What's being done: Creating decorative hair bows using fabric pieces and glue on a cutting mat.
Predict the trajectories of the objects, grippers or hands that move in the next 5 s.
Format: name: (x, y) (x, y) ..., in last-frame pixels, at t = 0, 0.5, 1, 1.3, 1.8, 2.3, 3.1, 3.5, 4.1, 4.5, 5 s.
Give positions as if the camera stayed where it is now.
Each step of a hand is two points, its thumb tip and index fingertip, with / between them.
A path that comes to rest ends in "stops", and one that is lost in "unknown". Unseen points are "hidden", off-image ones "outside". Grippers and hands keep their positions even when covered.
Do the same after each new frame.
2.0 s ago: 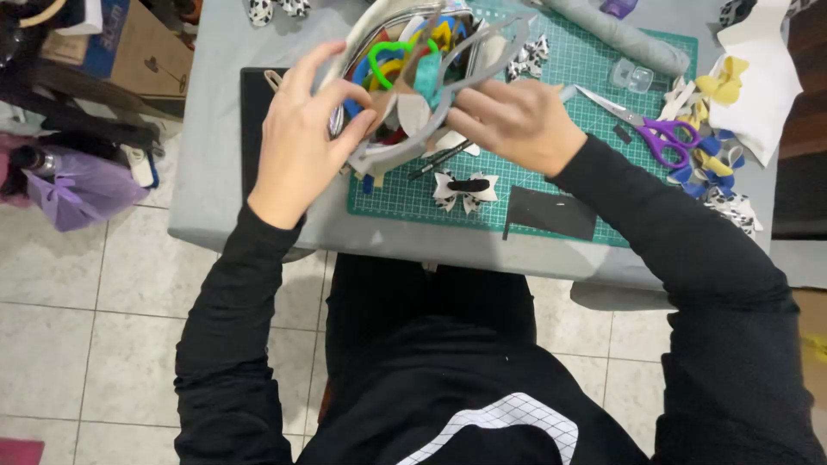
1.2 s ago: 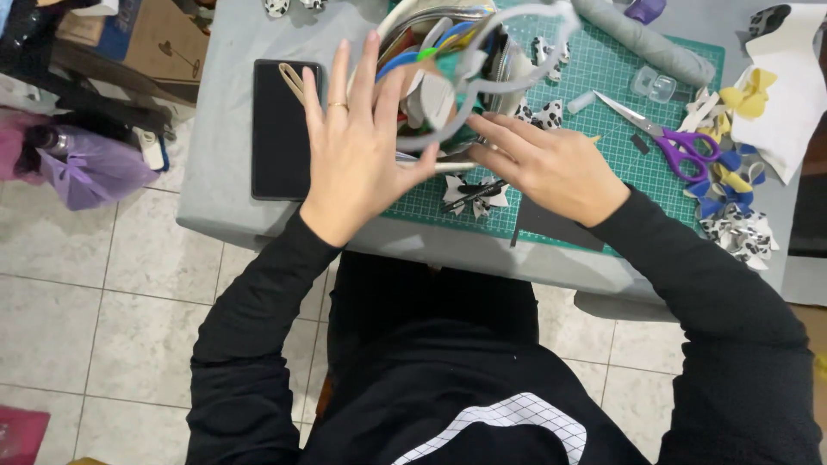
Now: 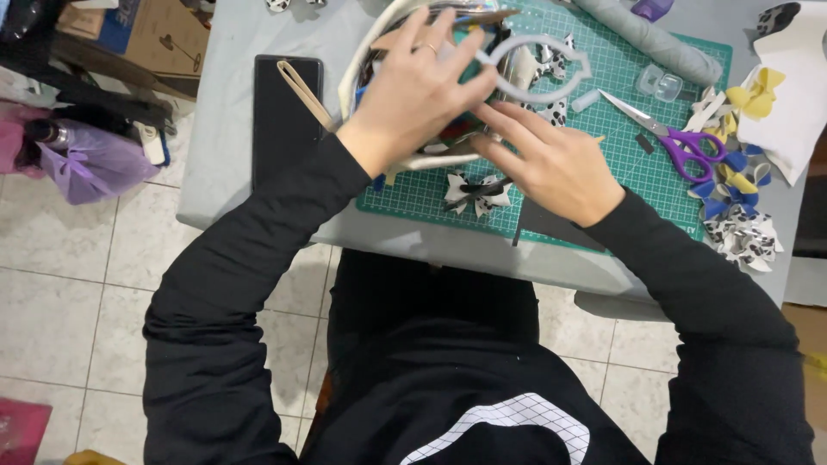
cream pouch of craft templates: (433, 80) (428, 81) (430, 80) (432, 79) (440, 85) (447, 89) (438, 89) (438, 87) (436, 87) (437, 85) (430, 90)
blue rectangular plastic template: hidden hidden hidden hidden hidden hidden hidden hidden hidden (450, 130) (493, 98)
thin black paintbrush: (478, 194) hidden hidden hidden (474, 147) (478, 148) (474, 117) (490, 94) (467, 110) (459, 115) (544, 50)
left hand: (461, 85)/(474, 69) (438, 77)/(446, 65) (434, 76)/(441, 58) (434, 78)/(443, 57) (435, 136)/(453, 44) (441, 106)/(455, 39) (433, 111)/(442, 25) (424, 100)/(433, 36) (425, 99)/(429, 40) (416, 93)/(431, 42) (428, 110)/(435, 49)
right hand: (506, 151)/(483, 137) (488, 121)/(469, 106) (482, 108)/(484, 102) (484, 114)/(486, 113) (499, 117)/(500, 111) (505, 141)/(501, 130) (481, 128)/(481, 89) (484, 123)/(481, 80) (475, 136)/(472, 87) (470, 134)/(473, 95) (527, 88)/(531, 55)

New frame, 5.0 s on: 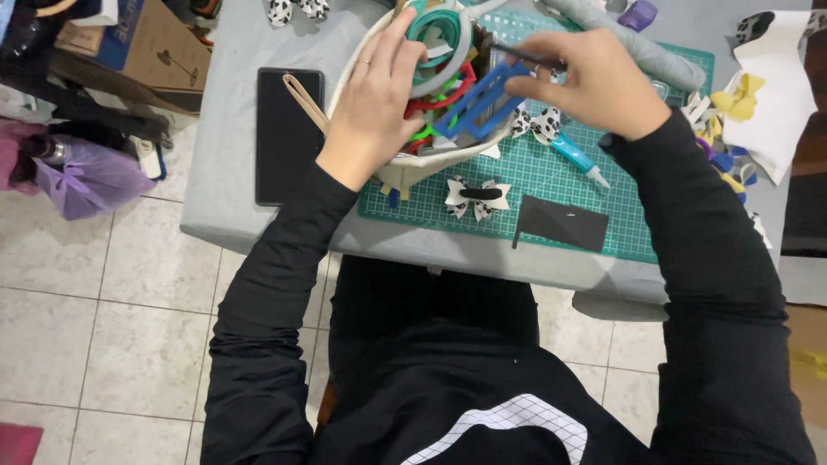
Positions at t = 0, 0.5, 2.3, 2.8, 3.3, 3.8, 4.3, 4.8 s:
cream pouch of craft templates: (420, 97) (425, 91) (701, 15) (645, 34) hidden hidden hidden hidden
blue rectangular plastic template: (481, 103) (485, 98) (797, 47) (750, 55) (729, 94) (598, 224) (589, 219) (565, 202)
thin black paintbrush: (527, 56) (549, 31) hidden (699, 99) (676, 158) (650, 226) (616, 223) (601, 214)
left hand: (419, 116)/(422, 58) (428, 137)/(431, 77) unknown
right hand: (513, 93)/(516, 61) (525, 69)/(521, 48) (796, 6)/(762, 28) (747, 28)/(738, 40) (743, 95)/(745, 101) (609, 243)/(623, 217) (594, 237)/(615, 214) (575, 217)/(601, 192)

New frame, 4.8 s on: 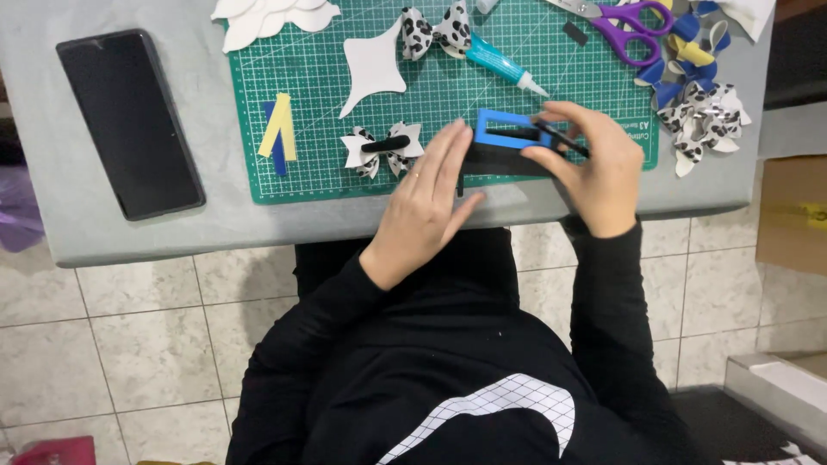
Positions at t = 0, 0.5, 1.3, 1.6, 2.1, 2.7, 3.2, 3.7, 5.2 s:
blue rectangular plastic template: (513, 130) (501, 140) (515, 141) (528, 156) (516, 165) (497, 143) (493, 141) stops
thin black paintbrush: (562, 138) (527, 165) (537, 182) (555, 191) (543, 183) (557, 152) (551, 140) (551, 141) (544, 140)
spotted white bow with black clip: (382, 150) (382, 150) (382, 150) (382, 150) (382, 150) (382, 150) (377, 138) (371, 133) (371, 133)
left hand: (484, 202)/(467, 134) (475, 210)/(474, 171) (474, 209)/(476, 173) (477, 215)/(480, 179) (476, 212)/(478, 181) (476, 200)/(469, 144) (479, 169)/(468, 97) (477, 167)/(471, 113) (476, 167)/(468, 115)
right hand: (529, 147)/(557, 107) (519, 155)/(533, 120) (537, 145)/(550, 118) (542, 180)/(559, 146) (519, 182)/(542, 158) (510, 156)/(554, 118) (503, 155)/(556, 114) (505, 156)/(558, 106) (506, 158)/(556, 102)

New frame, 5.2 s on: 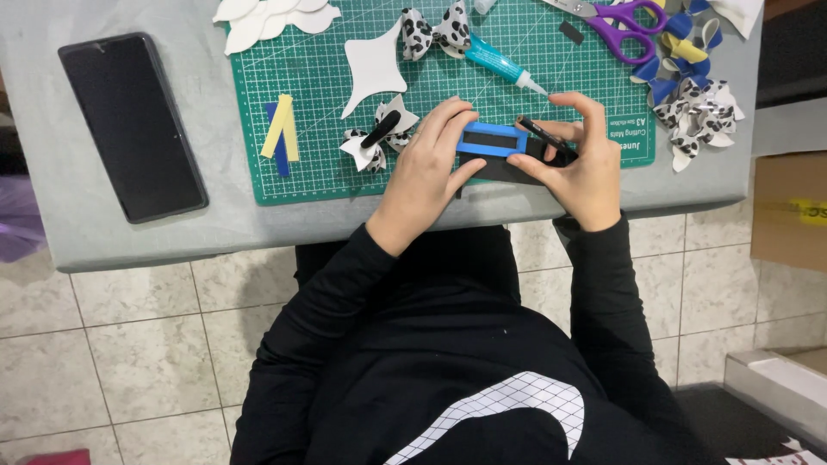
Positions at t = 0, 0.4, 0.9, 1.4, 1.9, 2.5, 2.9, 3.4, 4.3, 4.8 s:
thin black paintbrush: (548, 138) (545, 135) (548, 137) (547, 136) (545, 139) (614, 111) (633, 121) (612, 116) (588, 119) (602, 116)
left hand: (480, 165)/(473, 114) (481, 166)/(473, 114) (480, 166)/(473, 116) (481, 166)/(473, 121) (482, 165)/(473, 121) (483, 154)/(481, 122) (486, 155)/(480, 128) (485, 154)/(477, 130) (490, 154)/(482, 129) (486, 154)/(484, 127)
right hand: (509, 156)/(560, 100) (507, 156)/(558, 101) (508, 155)/(559, 101) (508, 157)/(558, 102) (509, 156)/(557, 105) (556, 136)/(586, 95) (589, 115)/(599, 108) (559, 118)/(588, 117) (525, 127)/(547, 124) (536, 124)/(562, 121)

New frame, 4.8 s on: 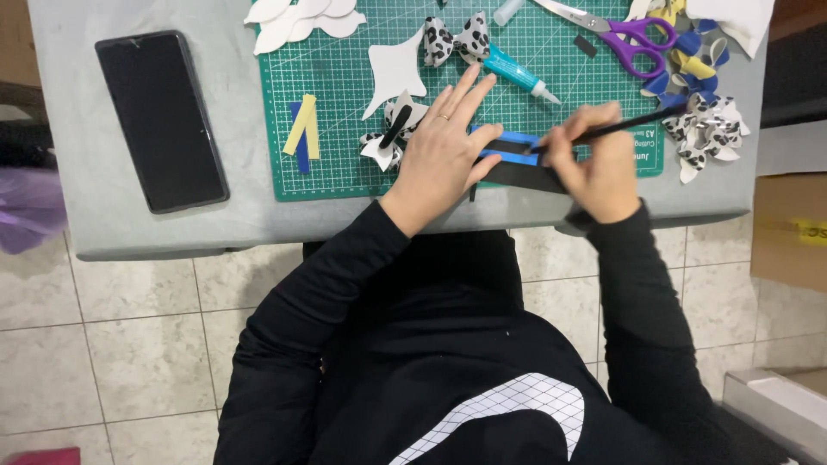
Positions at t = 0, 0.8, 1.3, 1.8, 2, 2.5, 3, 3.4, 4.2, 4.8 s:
blue rectangular plastic template: (508, 147) (511, 155) (509, 150) (509, 152) (509, 151) (511, 153) (514, 153) (518, 151) (525, 155) (585, 226)
thin black paintbrush: (607, 129) (578, 146) (586, 136) (604, 129) (599, 135) (599, 138) (606, 135) (621, 129) (631, 137) (678, 220)
left hand: (496, 162)/(494, 137) (499, 161)/(493, 138) (500, 160)/(491, 141) (497, 163)/(491, 140) (497, 163)/(492, 140) (498, 164)/(493, 140) (499, 163)/(494, 139) (498, 162)/(493, 136) (500, 163)/(494, 140) (514, 214)/(522, 180)
right hand: (544, 135)/(569, 132) (514, 143)/(536, 143) (522, 139)/(544, 139) (537, 138)/(560, 134) (548, 138)/(570, 135) (546, 138)/(566, 135) (550, 135)/(568, 136) (553, 129)/(571, 139) (550, 138)/(568, 143) (615, 195)/(596, 181)

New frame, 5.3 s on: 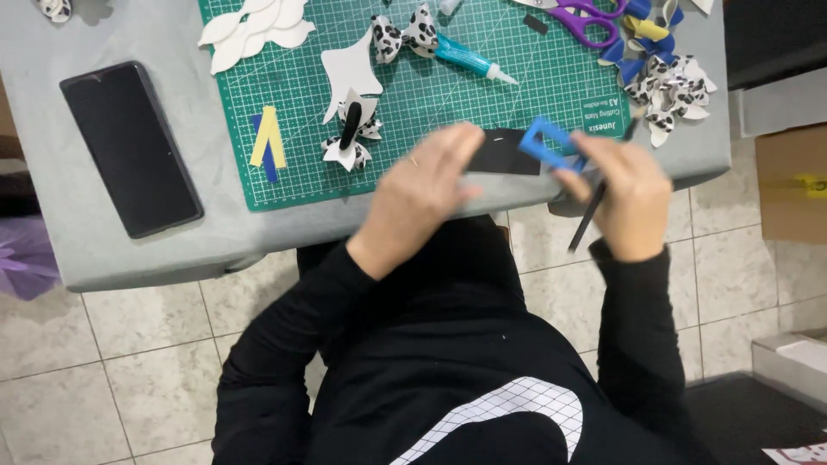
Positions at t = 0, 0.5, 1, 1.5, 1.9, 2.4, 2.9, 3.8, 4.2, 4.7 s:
blue rectangular plastic template: (553, 146) (574, 120) stops
thin black paintbrush: (605, 181) (636, 101) (588, 91) stops
black fabric piece: (500, 151) (500, 153) (493, 156) (525, 109) (531, 97) (507, 108) (505, 110) (520, 87) stops
purple-handled scissors: (575, 12) (575, 12) (561, 14) (703, 70) (618, 121) (605, 115) (595, 180) (511, 196) (513, 197) (515, 201)
left hand: (483, 194)/(477, 135) (466, 174)/(468, 113) (479, 181)/(463, 145) (490, 119)/(516, 127) (493, 130)/(508, 116) (490, 148)/(485, 146) (484, 116)/(481, 123) (500, 134)/(495, 136) (501, 137)/(495, 137) (504, 142)/(499, 143)
right hand: (549, 180)/(565, 148) (624, 111)/(637, 96) (601, 24)/outside (665, 71)/(679, 62) (544, 145)/(566, 132) (534, 141)/(558, 127) (535, 218)/(555, 206) (481, 241)/(493, 227) (485, 245)/(495, 229) (485, 251)/(499, 234)

